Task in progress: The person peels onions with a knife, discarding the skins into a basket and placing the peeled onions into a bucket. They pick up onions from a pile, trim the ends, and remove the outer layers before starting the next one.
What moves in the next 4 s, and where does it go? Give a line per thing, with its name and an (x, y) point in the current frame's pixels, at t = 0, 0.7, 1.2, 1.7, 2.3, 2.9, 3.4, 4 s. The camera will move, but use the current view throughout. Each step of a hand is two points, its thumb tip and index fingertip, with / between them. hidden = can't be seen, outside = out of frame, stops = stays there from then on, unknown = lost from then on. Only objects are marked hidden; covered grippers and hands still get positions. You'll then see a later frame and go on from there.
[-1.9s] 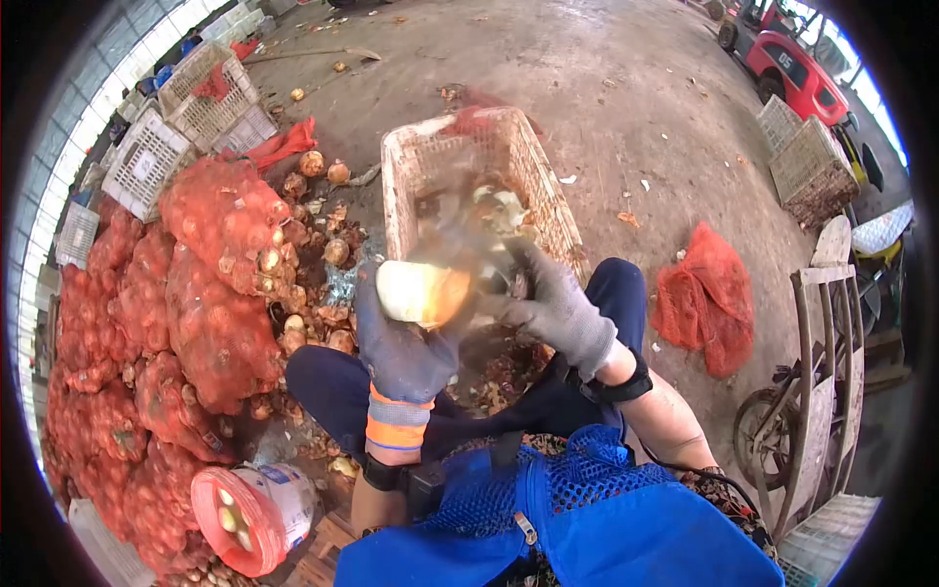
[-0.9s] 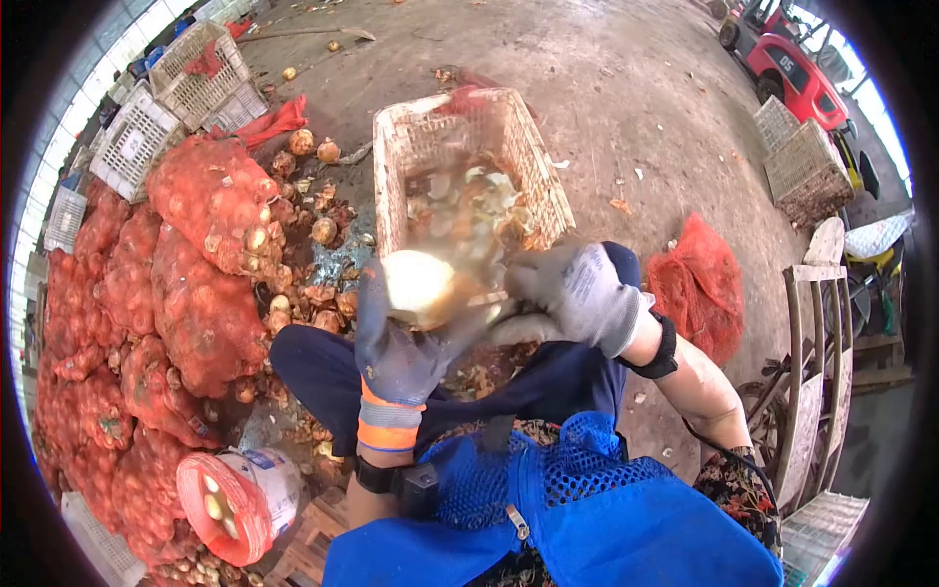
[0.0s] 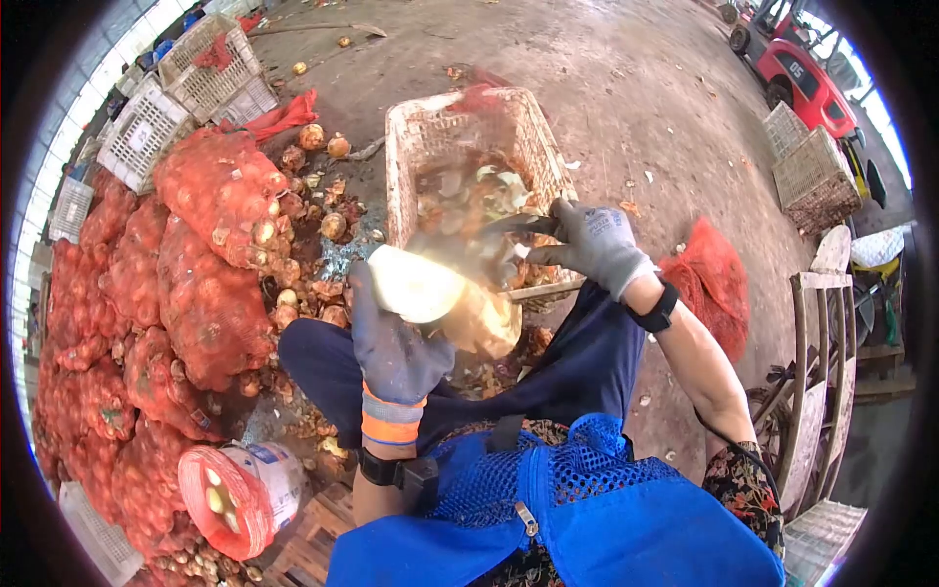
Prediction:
pale peeled onion: (417, 285) (425, 287) (446, 276) (443, 288) (465, 307) (419, 287) (454, 300) (397, 292)
curved peeling knife: (525, 225) (492, 381) (483, 247) (497, 255) (478, 294) (532, 228) (459, 281) (508, 329)
left hand: (351, 277)/(421, 244) (369, 274)/(420, 250) (409, 265)/(403, 214) (377, 274)/(432, 241) (417, 288)/(459, 252) (364, 275)/(433, 251) (397, 294)/(455, 258) (353, 273)/(426, 250)
right hand: (528, 261)/(556, 226) (513, 386)/(514, 328) (481, 304)/(459, 255) (495, 309)/(507, 262) (493, 332)/(512, 285) (546, 276)/(575, 242) (483, 327)/(495, 263) (519, 330)/(535, 287)

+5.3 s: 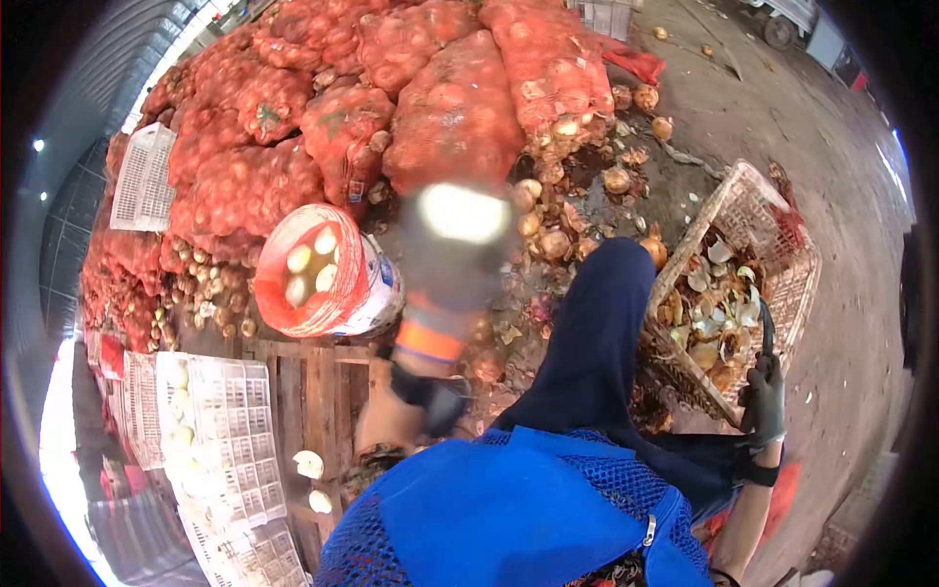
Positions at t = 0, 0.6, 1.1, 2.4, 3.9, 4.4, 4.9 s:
large golden-skinned onion: hidden (640, 257) hidden (713, 157) (755, 331) (756, 336) (787, 338)
curved peeling knife: (767, 340) (744, 333) (744, 348) (750, 258) (762, 388) (761, 397) (774, 391)
left hand: (474, 202)/(479, 184) (470, 210)/(456, 191) (648, 269)/(653, 263) (668, 111)/(715, 139) (718, 262)/(740, 258) (730, 284)/(737, 261) (755, 286)/(765, 280)
right hand: (748, 369)/(751, 358) (714, 351)/(735, 344) (712, 357)/(731, 354) (731, 284)/(738, 272) (750, 440)/(760, 416) (752, 440)/(755, 421) (762, 425)/(755, 395)

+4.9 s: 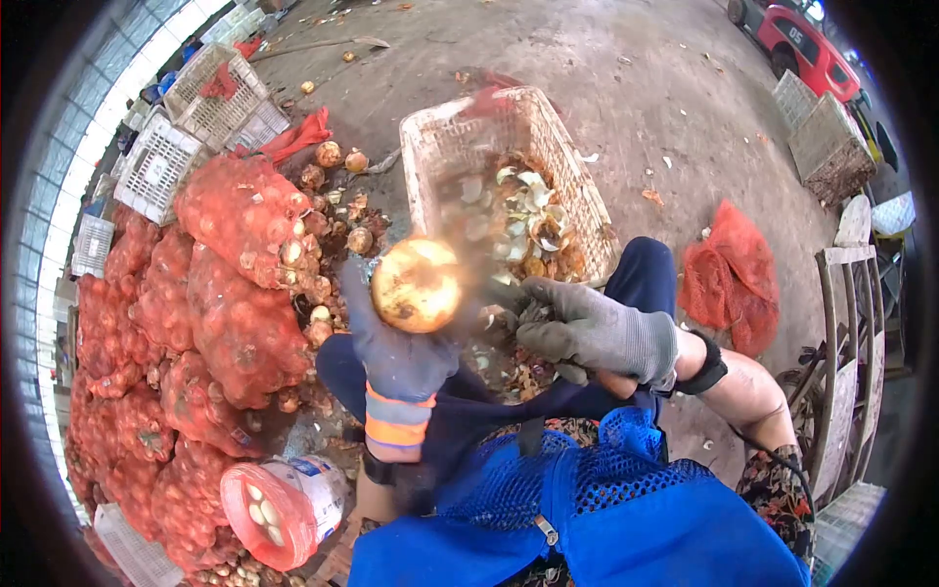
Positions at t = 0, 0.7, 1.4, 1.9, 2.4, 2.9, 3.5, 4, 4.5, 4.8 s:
large golden-skinned onion: (417, 285) (427, 270) (474, 313) (447, 315) (489, 318) (468, 342) (453, 334) stops
curved peeling knife: (506, 296) (499, 294) (507, 275) (508, 302) (509, 325) (509, 345) (502, 336) (500, 328) (496, 336) (488, 329)
left hand: (369, 282)/(394, 247) (360, 242)/(432, 226) (427, 305)/(445, 275) (438, 308)/(442, 291) (439, 285)/(440, 263) (471, 333)/(472, 327) (465, 336)/(430, 319) (445, 323)/(440, 310) (453, 340)/(439, 320) (443, 320)/(444, 317)
right hand: (523, 337)/(499, 318) (519, 338)/(508, 326) (500, 322)/(511, 276) (470, 421)/(448, 392) (510, 284)/(470, 297) (497, 345)/(484, 345) (508, 363)/(503, 330) (509, 345)/(509, 318) (507, 359)/(510, 334) (496, 349)/(500, 327)

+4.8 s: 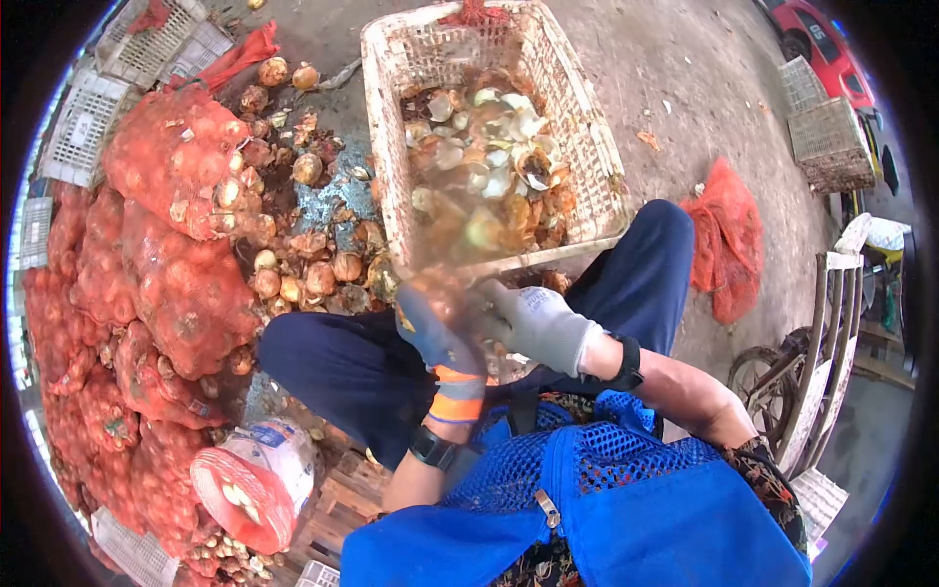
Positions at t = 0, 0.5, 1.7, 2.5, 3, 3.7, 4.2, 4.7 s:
large golden-skinned onion: (436, 298) (435, 298) (575, 313) (449, 302) (419, 320) (443, 329) (451, 309) (449, 330)
curved peeling knife: (477, 301) (486, 299) hidden (527, 185) (623, 134) (581, 305) (527, 306) (629, 220)
left hand: (419, 290)/(419, 282) (414, 287)/(428, 281) (603, 333)/(491, 277) (362, 315)/(388, 237) (321, 328)/(417, 248) (467, 373)/(373, 250) (373, 346)/(421, 241) (349, 352)/(409, 258)
right hand: (489, 328)/(492, 297) (502, 329)/(500, 301) (622, 282)/(553, 245) (548, 310)/(567, 203) (625, 193)/(637, 151) (628, 362)/(632, 331) (521, 374)/(541, 321) (635, 292)/(629, 257)

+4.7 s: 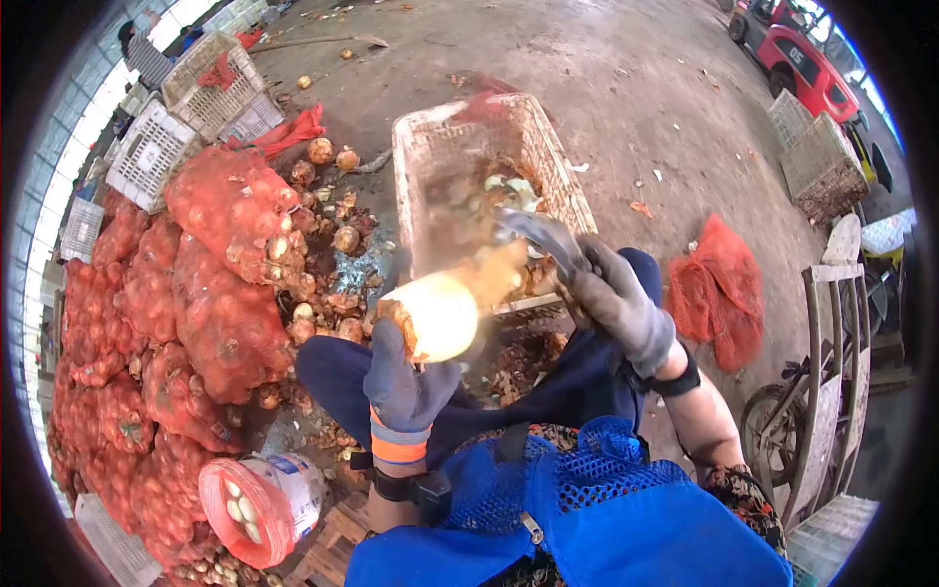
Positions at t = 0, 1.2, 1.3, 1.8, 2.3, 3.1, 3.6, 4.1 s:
large golden-skinned onion: (430, 317) (474, 356) (475, 353) (474, 340) (482, 348) (430, 316) (437, 327) (457, 333)
curved peeling knife: (549, 239) (486, 301) (486, 295) (488, 325) (486, 309) (494, 364) (452, 283) (475, 318)
left hand: (363, 317)/(409, 272) (417, 326)/(470, 301) (421, 324)/(471, 301) (426, 302)/(491, 288) (461, 320)/(490, 297) (376, 299)/(416, 268) (375, 304)/(423, 268) (415, 315)/(435, 283)
right hand: (560, 288)/(556, 267) (506, 352)/(498, 290) (505, 351)/(494, 288) (511, 350)/(501, 302) (513, 335)/(507, 307) (535, 372)/(528, 325) (485, 333)/(494, 273) (501, 350)/(499, 318)

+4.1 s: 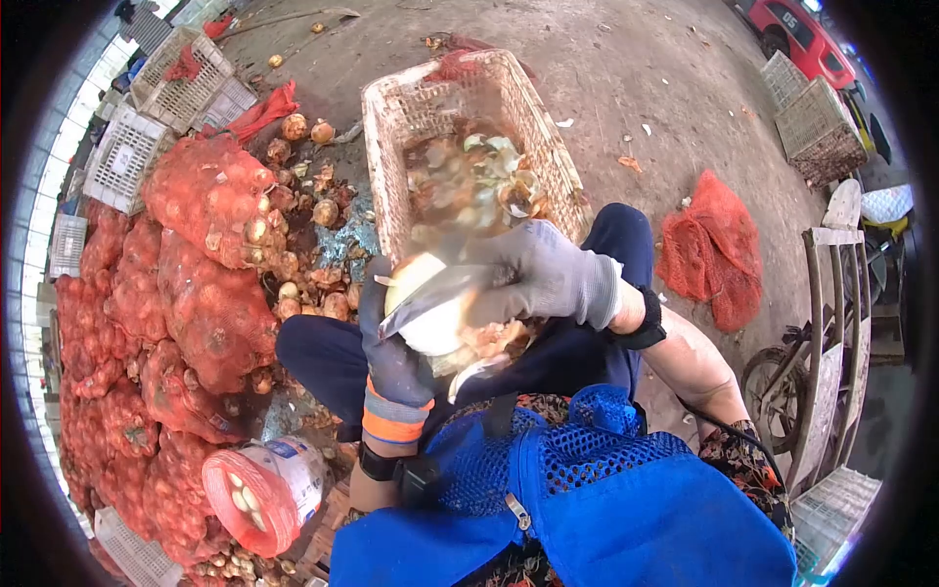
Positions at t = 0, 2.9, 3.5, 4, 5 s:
large golden-skinned onion: (428, 305) (424, 257) (380, 250) (426, 277) (387, 269)
curved peeling knife: (443, 289) (457, 238) (474, 171) (420, 221) (515, 278)
left hand: (380, 290)/(402, 252) (405, 244)/(391, 219) (318, 242)/(373, 215) (363, 273)/(411, 229) (329, 271)/(371, 227)
right hand: (472, 324)/(471, 286) (467, 299)/(466, 245) (483, 212)/(495, 180) (450, 270)/(463, 224) (515, 309)/(535, 249)

